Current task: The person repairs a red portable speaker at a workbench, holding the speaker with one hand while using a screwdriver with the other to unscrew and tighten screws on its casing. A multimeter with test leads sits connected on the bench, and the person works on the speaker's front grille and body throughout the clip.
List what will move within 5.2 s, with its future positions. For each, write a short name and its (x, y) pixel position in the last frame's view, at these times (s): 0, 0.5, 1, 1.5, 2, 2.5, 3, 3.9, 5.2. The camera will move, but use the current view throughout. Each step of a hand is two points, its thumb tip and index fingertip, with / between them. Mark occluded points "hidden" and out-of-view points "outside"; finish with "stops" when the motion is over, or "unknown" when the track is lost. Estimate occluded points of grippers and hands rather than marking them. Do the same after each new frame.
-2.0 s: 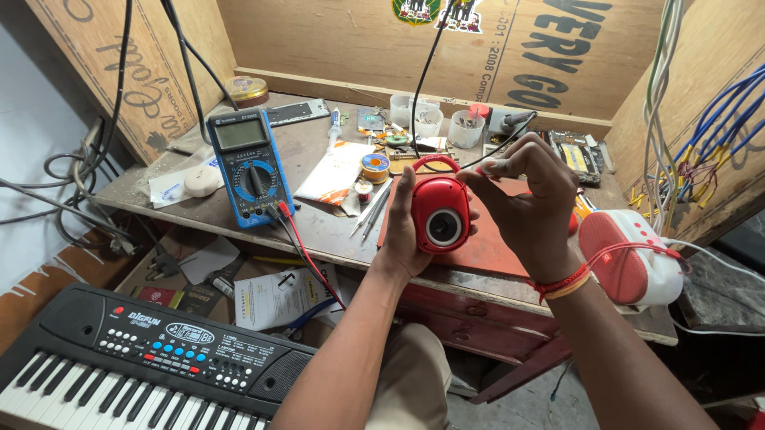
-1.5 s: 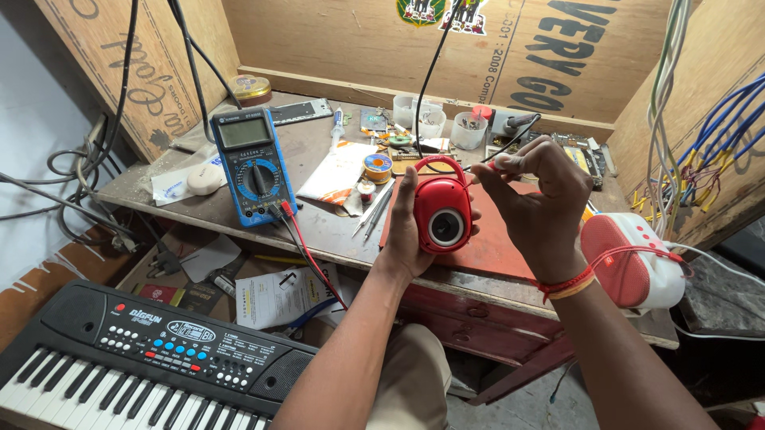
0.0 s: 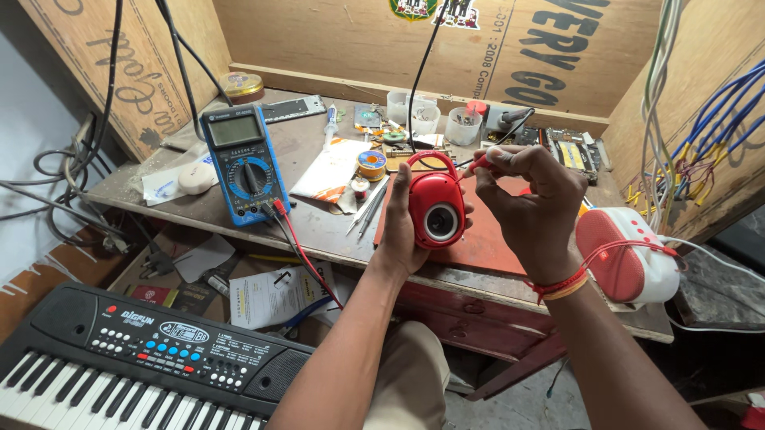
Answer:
small red screwdriver with white cap: (478, 165) (480, 158) (492, 228) (508, 211) (487, 204) (517, 186) (516, 182) (505, 197) (527, 207)
left hand: (397, 166)/(453, 180) (387, 167)/(444, 175) (365, 169)/(436, 169) (393, 169)/(459, 181) (410, 175)/(456, 184) (401, 172)/(463, 184) (396, 172)/(462, 186) (391, 171)/(460, 186) (387, 170)/(458, 180)
right hand: (482, 167)/(497, 167) (491, 158)/(513, 149) (474, 240)/(476, 234) (486, 203)/(489, 202) (463, 197)/(466, 192) (505, 185)/(488, 176) (530, 172)/(548, 162) (519, 204)/(545, 197) (542, 196)/(544, 198)

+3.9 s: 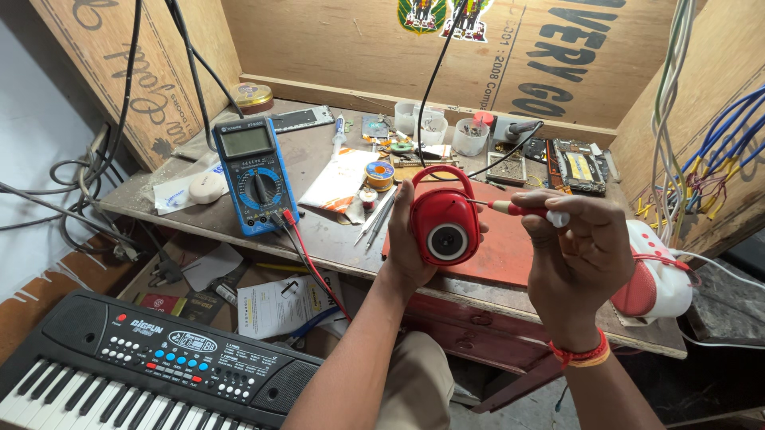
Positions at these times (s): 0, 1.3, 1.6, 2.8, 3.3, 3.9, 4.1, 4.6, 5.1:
small red screwdriver with white cap: (514, 209) (536, 220) (535, 216) (524, 222) (472, 224) (485, 207) (489, 211) (506, 193) (496, 194)
left hand: (398, 181)/(467, 196) (394, 180)/(465, 190) (385, 179)/(457, 182) (388, 181)/(456, 186) (415, 186)/(464, 197) (440, 191)/(476, 197) (443, 190)/(478, 196) (409, 181)/(461, 196) (411, 179)/(467, 196)
right hand: (528, 216)/(555, 210) (552, 209)/(554, 211) (507, 211)/(512, 208) (489, 215)/(496, 212) (445, 222)/(445, 213) (452, 220)/(462, 211) (452, 220)/(458, 212) (488, 199)/(477, 191) (505, 183)/(546, 169)

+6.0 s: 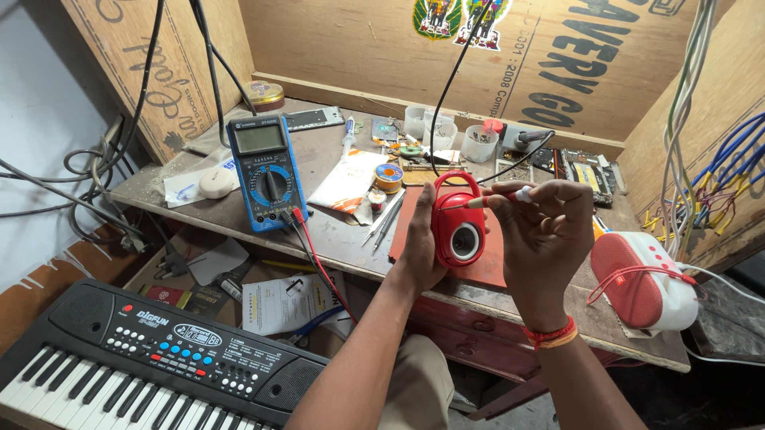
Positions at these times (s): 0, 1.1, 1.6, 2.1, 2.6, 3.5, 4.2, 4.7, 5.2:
small red screwdriver with white cap: (485, 202) (475, 200) (467, 201) (474, 199) (465, 200) (477, 196) (480, 192) (472, 197) (478, 198)
left hand: (424, 184)/(480, 197) (425, 186)/(479, 198) (424, 187)/(470, 202) (424, 187)/(476, 201) (424, 187)/(474, 203) (429, 187)/(477, 194) (417, 184)/(472, 189) (412, 184)/(467, 190) (410, 183)/(465, 186)
right hand: (495, 199)/(533, 193) (474, 201)/(504, 198) (464, 213)/(490, 210) (462, 201)/(494, 195) (461, 214)/(489, 205) (459, 196)/(493, 199) (472, 195)/(503, 192) (478, 205)/(498, 201) (482, 199)/(514, 204)

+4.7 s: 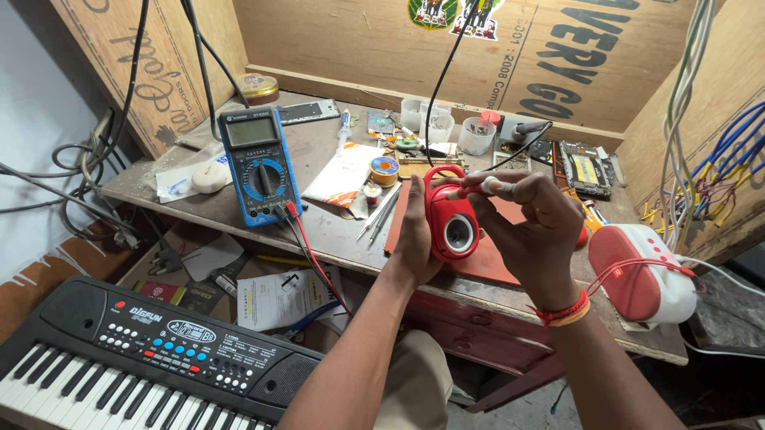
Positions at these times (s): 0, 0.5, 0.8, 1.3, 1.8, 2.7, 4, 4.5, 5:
small red screwdriver with white cap: (469, 190) (475, 191) (467, 190) (469, 191) (473, 190) (477, 247) (469, 243) (459, 244) (518, 234)
left hand: (409, 178)/(465, 183) (406, 176)/(463, 179) (412, 177)/(469, 182) (410, 176)/(464, 180) (409, 176)/(461, 179) (395, 173)/(466, 191) stops
right hand: (475, 198)/(495, 194) (478, 192)/(511, 197) (475, 199)/(492, 187) (474, 201)/(493, 200) (470, 193)/(496, 203) (484, 255)/(516, 249) (462, 246)/(493, 251) (455, 253)/(476, 254) (532, 233)/(571, 238)

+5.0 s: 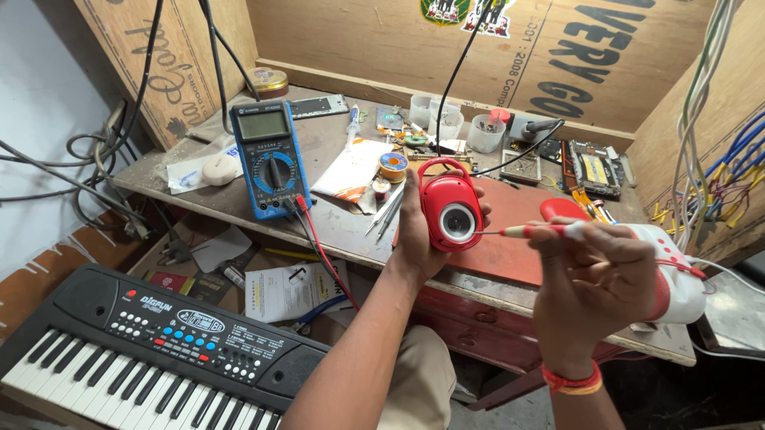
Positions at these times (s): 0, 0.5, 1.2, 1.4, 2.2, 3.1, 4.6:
small red screwdriver with white cap: (527, 232) (524, 233) (503, 234) (500, 231) (506, 229) (536, 224) (508, 202)
left hand: (400, 168)/(468, 179) (398, 171)/(464, 173) (399, 171)/(468, 181) (400, 170)/(465, 178) (402, 169)/(464, 178) (397, 172)/(467, 179) (412, 173)/(482, 193)
right hand: (541, 231)/(580, 237) (531, 237)/(564, 235) (498, 239)/(521, 236) (499, 240)/(521, 236) (506, 231)/(532, 235) (536, 228)/(581, 231) (505, 208)/(537, 210)

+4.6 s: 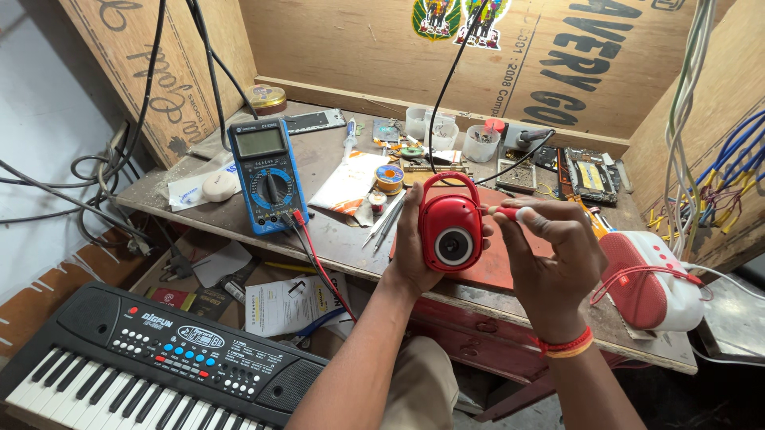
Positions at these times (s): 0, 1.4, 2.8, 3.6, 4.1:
red portable speaker with loop handle: (451, 227) (453, 226) (435, 216) (434, 222) (436, 223)
small red screwdriver with white cap: (503, 211) (507, 198) (590, 235) (512, 205) (522, 202)
left hand: (408, 184)/(479, 202) (414, 183)/(475, 195) (388, 180)/(456, 186) (389, 186)/(451, 192) (394, 182)/(451, 188)
right hand: (500, 217)/(532, 219) (502, 203)/(533, 213) (597, 220)/(615, 207) (506, 204)/(518, 191) (514, 201)/(532, 181)

